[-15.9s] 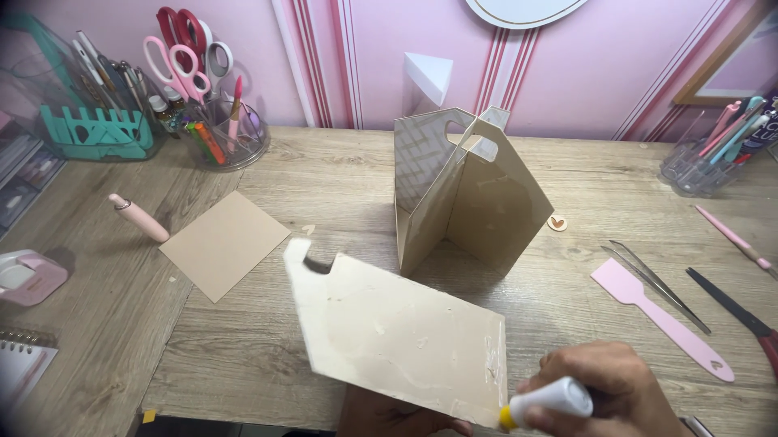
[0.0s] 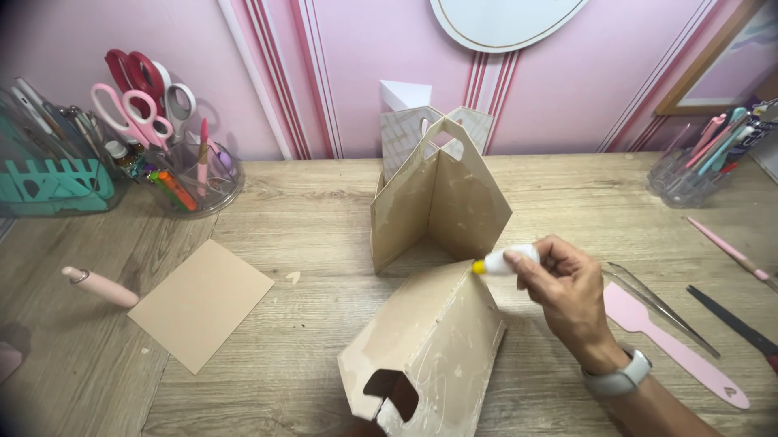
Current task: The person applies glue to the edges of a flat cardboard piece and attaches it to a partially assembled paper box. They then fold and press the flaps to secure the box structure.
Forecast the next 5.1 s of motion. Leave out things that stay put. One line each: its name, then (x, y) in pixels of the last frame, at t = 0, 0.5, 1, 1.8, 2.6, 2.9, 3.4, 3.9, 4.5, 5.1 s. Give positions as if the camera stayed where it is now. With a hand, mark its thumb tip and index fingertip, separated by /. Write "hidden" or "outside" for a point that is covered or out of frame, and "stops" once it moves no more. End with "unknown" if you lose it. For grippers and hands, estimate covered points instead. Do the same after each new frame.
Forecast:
beige triangular cardboard box section: hidden hidden (411, 317) (465, 353) (476, 336) (476, 337) (479, 328) (474, 332) (467, 332) (462, 334)
small white glue bottle with yellow tip: (508, 260) (516, 273) (712, 316) (543, 364) (530, 366) (557, 310) (562, 313) (574, 299) (585, 317) (594, 307)
right hand: (509, 254)/(516, 269) (521, 266)/(528, 276) (735, 318)/(696, 292) (547, 385)/(566, 348) (525, 384)/(543, 349) (564, 325)/(577, 296) (564, 332)/(576, 305) (575, 310)/(591, 284) (579, 334)/(594, 305) (594, 325)/(602, 296)

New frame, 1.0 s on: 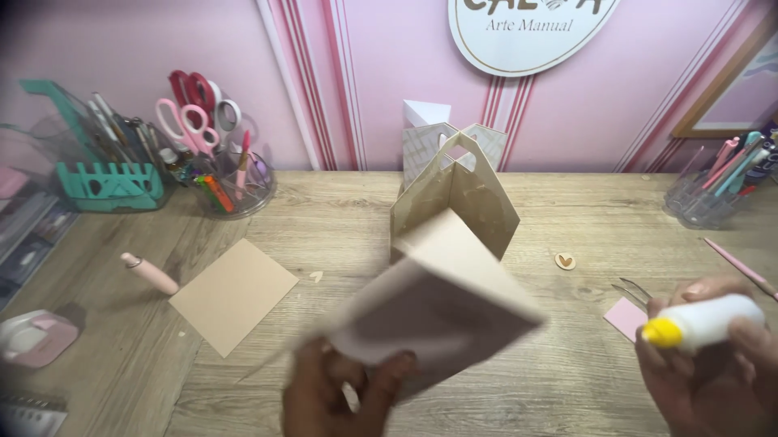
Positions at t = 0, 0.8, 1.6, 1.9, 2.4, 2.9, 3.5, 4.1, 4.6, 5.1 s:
beige triangular cardboard box section: (425, 313) (474, 348) (486, 336) (486, 337) (489, 331) (484, 333) (478, 333) (474, 335) stops
small white glue bottle with yellow tip: (708, 323) (541, 351) (530, 353) (556, 305) (560, 306) (571, 296) (580, 312) (592, 306) (583, 312) (554, 362)
left hand: (406, 357)/(356, 337) (444, 325)/(457, 312) (453, 309)/(481, 300) (450, 311)/(481, 300) (450, 316)/(477, 305) (444, 315)/(480, 307) (435, 316)/(467, 307) (428, 316)/(465, 305) (429, 311)/(458, 298) (427, 297)/(459, 283)
right hand: (727, 324)/(695, 302) (545, 371)/(561, 336) (525, 370)/(542, 338) (562, 319)/(573, 292) (561, 324)/(572, 299) (573, 306)/(587, 283) (576, 328)/(588, 300) (592, 323)/(599, 297) (586, 333)/(601, 308) (555, 375)/(555, 346)

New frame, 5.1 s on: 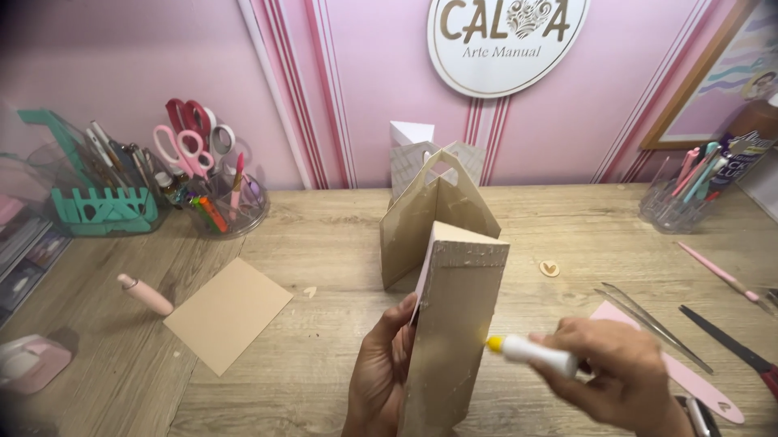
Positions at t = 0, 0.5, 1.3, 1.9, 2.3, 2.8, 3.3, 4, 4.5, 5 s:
beige triangular cardboard box section: (455, 331) (454, 331) (454, 329) (466, 334) (470, 331) (479, 328) (477, 325) (472, 323) (465, 323) (461, 323)
small white glue bottle with yellow tip: (532, 353) (513, 422) (525, 376) (509, 349) (499, 359) (492, 397) outside outside outside outside
left hand: (414, 298)/(443, 285) (415, 291)/(442, 274) (417, 294)/(443, 275) (431, 301)/(457, 283) (438, 294)/(457, 283) (443, 295)/(461, 284) (444, 292)/(462, 282) (438, 287)/(458, 278) (428, 286)/(449, 273) (420, 286)/(432, 271)
right hand: (534, 365)/(532, 338) (495, 436)/(502, 414) (519, 372)/(525, 364) (518, 348)/(530, 327) (498, 370)/(506, 340) (502, 402)/(489, 375) outside/(468, 421) outside/(479, 430) outside outside

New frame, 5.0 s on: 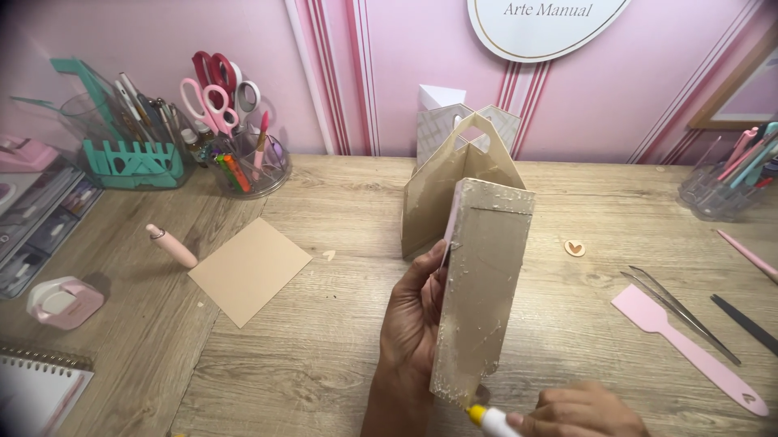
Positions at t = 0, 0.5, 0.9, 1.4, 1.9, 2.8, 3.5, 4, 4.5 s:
beige triangular cardboard box section: (481, 289) (399, 283) (366, 285) (366, 288) (371, 289) (372, 288) (379, 288) hidden hidden
small white glue bottle with yellow tip: (501, 425) (544, 413) (505, 402) (504, 405) (503, 399) (509, 391) (496, 366) (774, 180) hidden
left hand: (442, 250)/(455, 236) (358, 265)/(383, 249) (325, 274)/(349, 248) (318, 278)/(333, 250) (325, 279)/(341, 253) (323, 283)/(340, 255) (338, 278)/(351, 256) unknown
right hand: (516, 425)/(505, 410) (547, 427)/(539, 401) (503, 407)/(513, 393) (500, 411)/(512, 391) (501, 395)/(510, 387) (501, 384)/(511, 383) (495, 370)/(505, 364) (760, 180)/(775, 184) (715, 162)/(764, 153)

